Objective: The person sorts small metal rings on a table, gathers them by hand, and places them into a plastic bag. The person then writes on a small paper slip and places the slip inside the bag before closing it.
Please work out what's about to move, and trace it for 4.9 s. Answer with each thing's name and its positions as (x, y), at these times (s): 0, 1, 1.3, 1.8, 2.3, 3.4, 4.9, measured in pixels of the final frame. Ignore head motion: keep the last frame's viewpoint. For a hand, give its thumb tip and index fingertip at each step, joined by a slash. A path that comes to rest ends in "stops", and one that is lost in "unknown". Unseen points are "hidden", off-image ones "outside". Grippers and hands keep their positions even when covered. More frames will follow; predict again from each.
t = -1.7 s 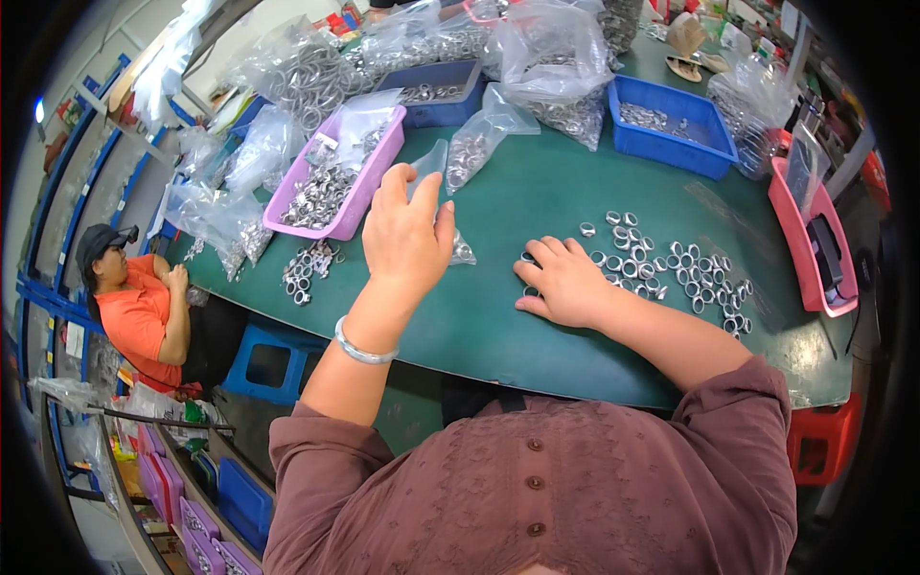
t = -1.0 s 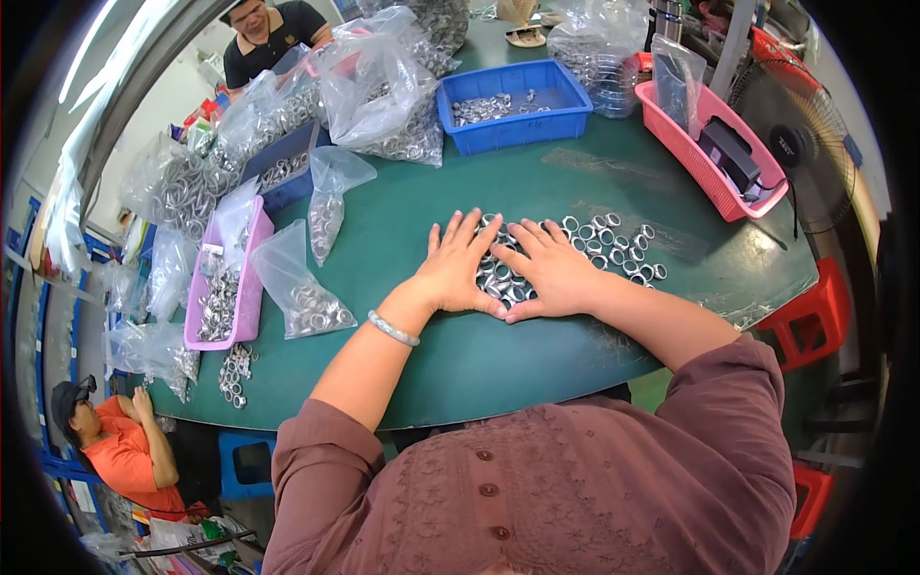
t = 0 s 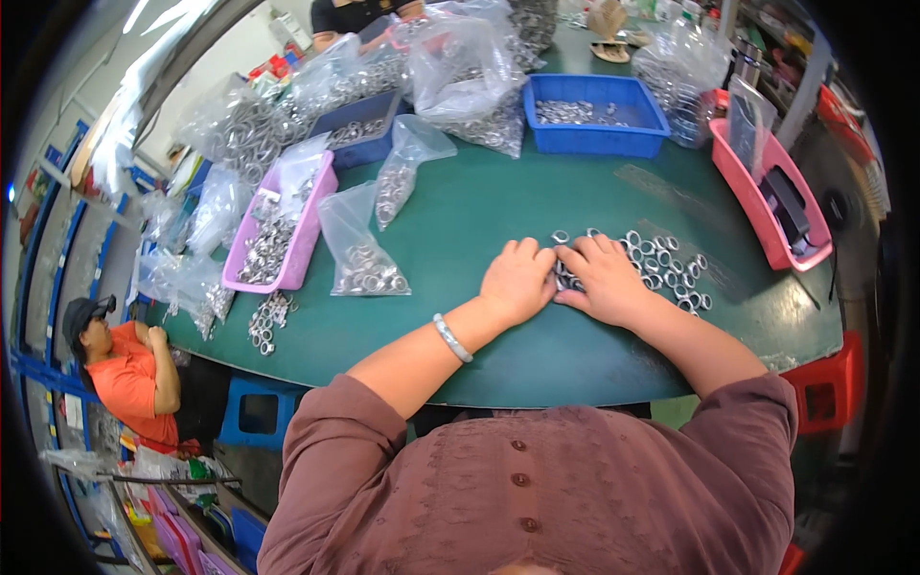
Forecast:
clear plastic bag of metal rings: (362, 250) (362, 250) (362, 250) (362, 250) (353, 246) (416, 239) (383, 237)
handful of metal rings: (565, 273) (494, 243) (484, 245) (442, 250) (350, 308) (372, 187) hidden
left hand: (548, 274)/(547, 262) (483, 207)/(509, 201) (471, 205)/(492, 200) (417, 221)/(441, 213) (325, 290)/(338, 279) (338, 171)/(358, 159) (368, 207)/(360, 190)
right hand: (563, 298)/(562, 251) (485, 202)/(487, 198) (476, 214)/(474, 220) (428, 178)/(416, 167) (337, 179)/(357, 195) (404, 213)/(403, 205) (543, 188)/(542, 158)

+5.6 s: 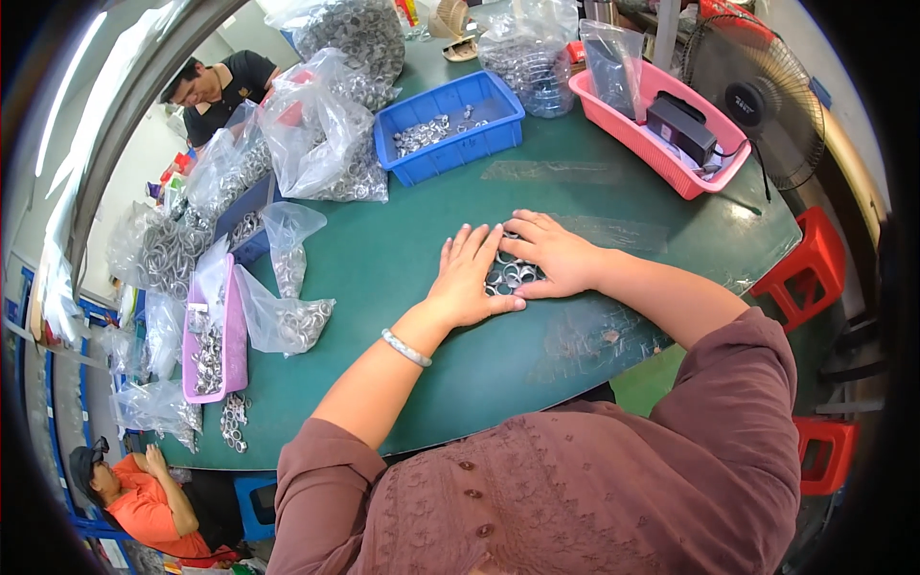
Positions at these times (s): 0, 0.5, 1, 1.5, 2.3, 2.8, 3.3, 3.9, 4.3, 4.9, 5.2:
clear plastic bag of metal rings: (285, 316) (285, 316) (285, 316) (285, 316) (285, 316) (307, 318) (319, 310) (301, 316) (291, 312) (285, 322) (285, 322)
handful of metal rings: (510, 269) (503, 262) (476, 232) (408, 248) (320, 302) (203, 335) (229, 304) (236, 318) hidden hidden hidden
left hand: (515, 305)/(489, 224) (499, 277)/(493, 256) (472, 236)/(471, 239) (404, 223)/(428, 212) (335, 263)/(353, 244) (197, 314)/(203, 282) (222, 285)/(233, 258) (219, 298)/(229, 290) (213, 270)/(227, 264) (502, 299)/(478, 250) (510, 293)/(491, 258)
right hand: (521, 292)/(500, 236) (513, 269)/(505, 253) (486, 222)/(487, 220) (410, 245)/(407, 235) (332, 278)/(338, 273) (288, 297)/(252, 292) (289, 286)/(280, 281) (275, 304)/(263, 304) (284, 286)/(257, 278) (556, 287)/(522, 231) (517, 279)/(504, 262)

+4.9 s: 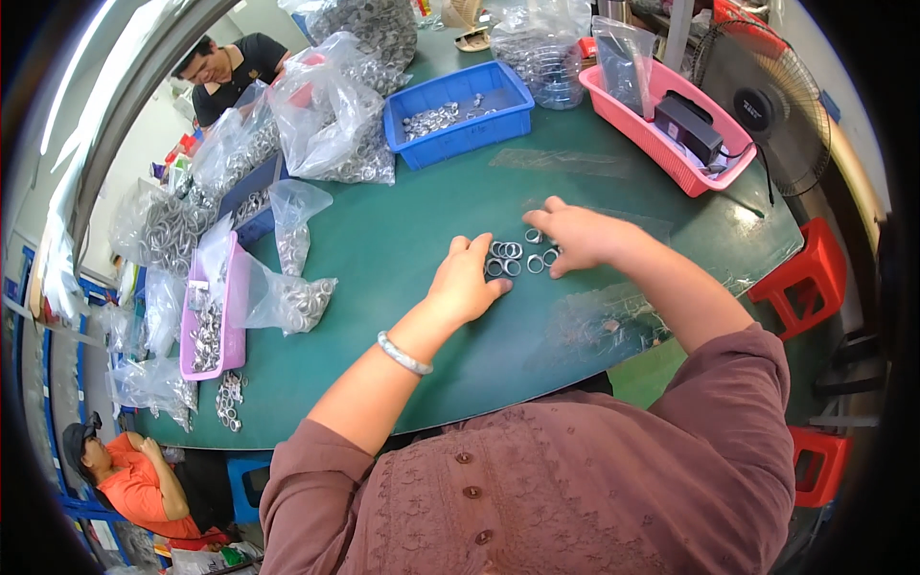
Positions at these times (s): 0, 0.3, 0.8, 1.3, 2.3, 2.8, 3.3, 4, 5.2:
small cluster of metal rings: (517, 257) (511, 252) (466, 240) (393, 272) hidden hidden hidden hidden hidden
left hand: (507, 285)/(485, 236) (515, 280)/(498, 244) (476, 244)/(485, 229) (393, 240)/(410, 239) (289, 272)/(291, 266) (263, 295)/(255, 278) (407, 327)/(406, 305) (391, 325)/(371, 300) (411, 325)/(396, 298)
right hand: (560, 277)/(529, 220) (522, 267)/(510, 249) (469, 241)/(459, 231) (413, 224)/(389, 205) (302, 292)/(289, 288) (365, 298)/(324, 276) (623, 246)/(618, 233) (700, 182)/(690, 180) (656, 137)/(659, 141)

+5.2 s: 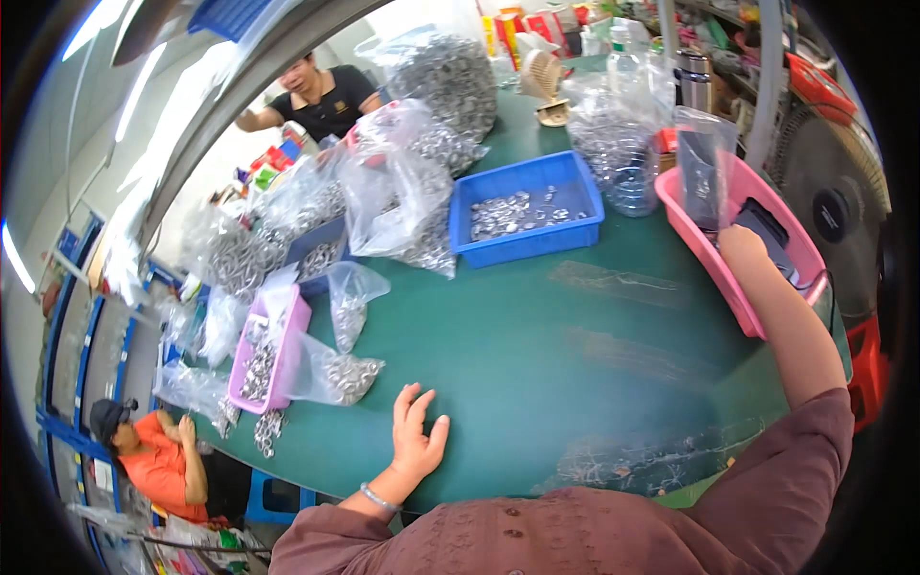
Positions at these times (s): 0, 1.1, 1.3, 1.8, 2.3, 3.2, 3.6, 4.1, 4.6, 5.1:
white paper slip: hidden hidden hidden hidden hidden hidden hidden (728, 244) (664, 276) (497, 364)
gray and black pen: hidden hidden hidden hidden hidden hidden hidden (724, 208) (697, 238) (535, 395)

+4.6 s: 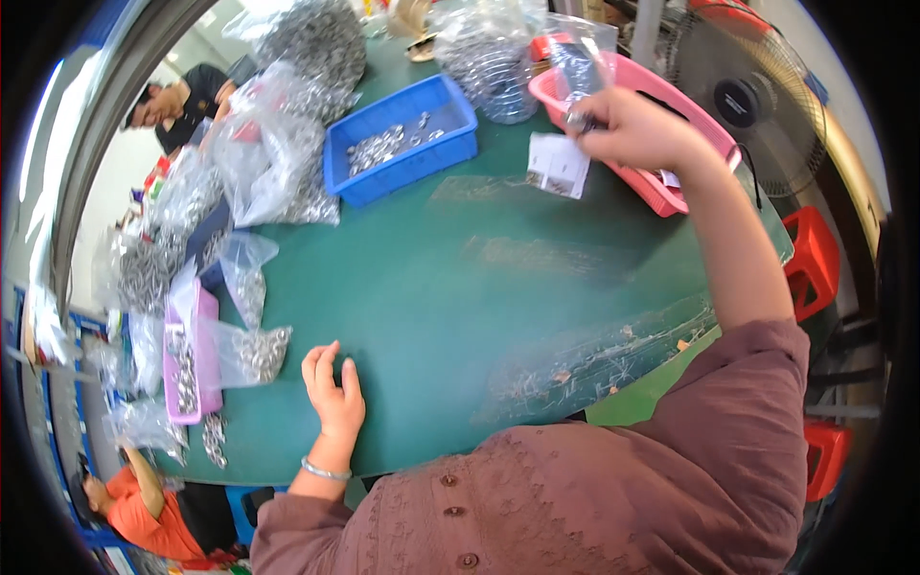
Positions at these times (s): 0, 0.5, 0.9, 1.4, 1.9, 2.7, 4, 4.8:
white paper slip: (558, 165) (404, 294) (415, 308) (415, 318) (412, 318) (414, 316) (417, 296) (208, 341)
gray and black pen: (586, 122) (450, 318) (441, 249) (437, 284) (442, 301) (445, 295) hidden hidden
left hand: (344, 365)/(335, 346) (395, 302)/(404, 315) (386, 305)/(383, 311) (392, 314)/(384, 318) (391, 314)/(384, 321) (393, 313)/(384, 322) (389, 301)/(382, 308) (395, 300)/(392, 307)
right hand: (586, 147)/(577, 142) (425, 331)/(420, 321) (404, 232)/(412, 236) (397, 307)/(412, 301) (405, 311)/(423, 309) (409, 306)/(426, 306) (437, 291)/(435, 269) (205, 329)/(204, 329)

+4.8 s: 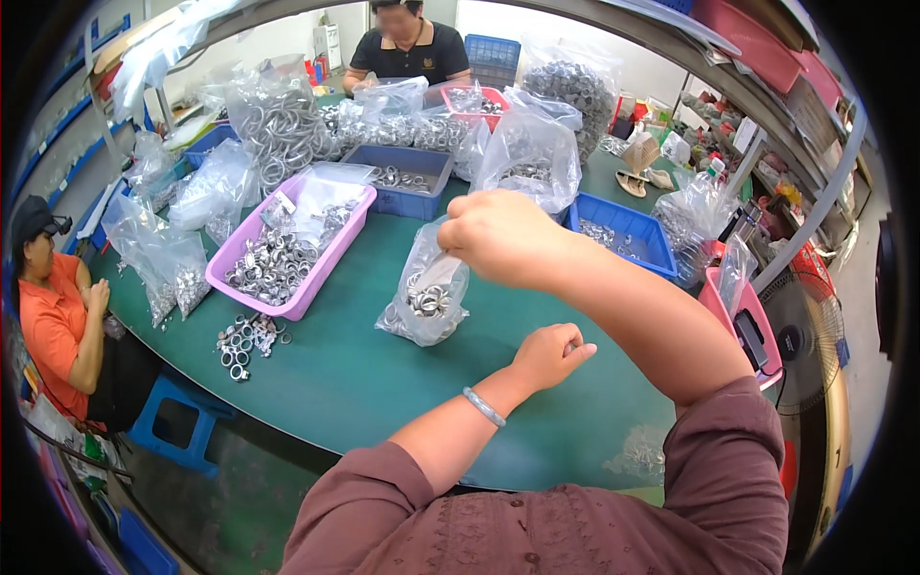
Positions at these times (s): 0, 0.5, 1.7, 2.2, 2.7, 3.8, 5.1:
clear plastic bag of metal rings: (427, 292) (425, 293) (407, 294) (412, 294) (424, 298) (350, 282) (340, 241)
white paper slip: (443, 256) (431, 289) (401, 289) (408, 288) (416, 293) (336, 268) hidden
left hand: (591, 349)/(573, 352) (587, 344)/(577, 344) (394, 265)/(389, 259) (392, 268)/(401, 254) (428, 267)/(389, 259) (325, 214)/(312, 215) (466, 251)/(459, 245)
right hand: (458, 245)/(454, 243) (447, 256)/(443, 251) (613, 374)/(609, 365) (608, 377)/(604, 368) unknown

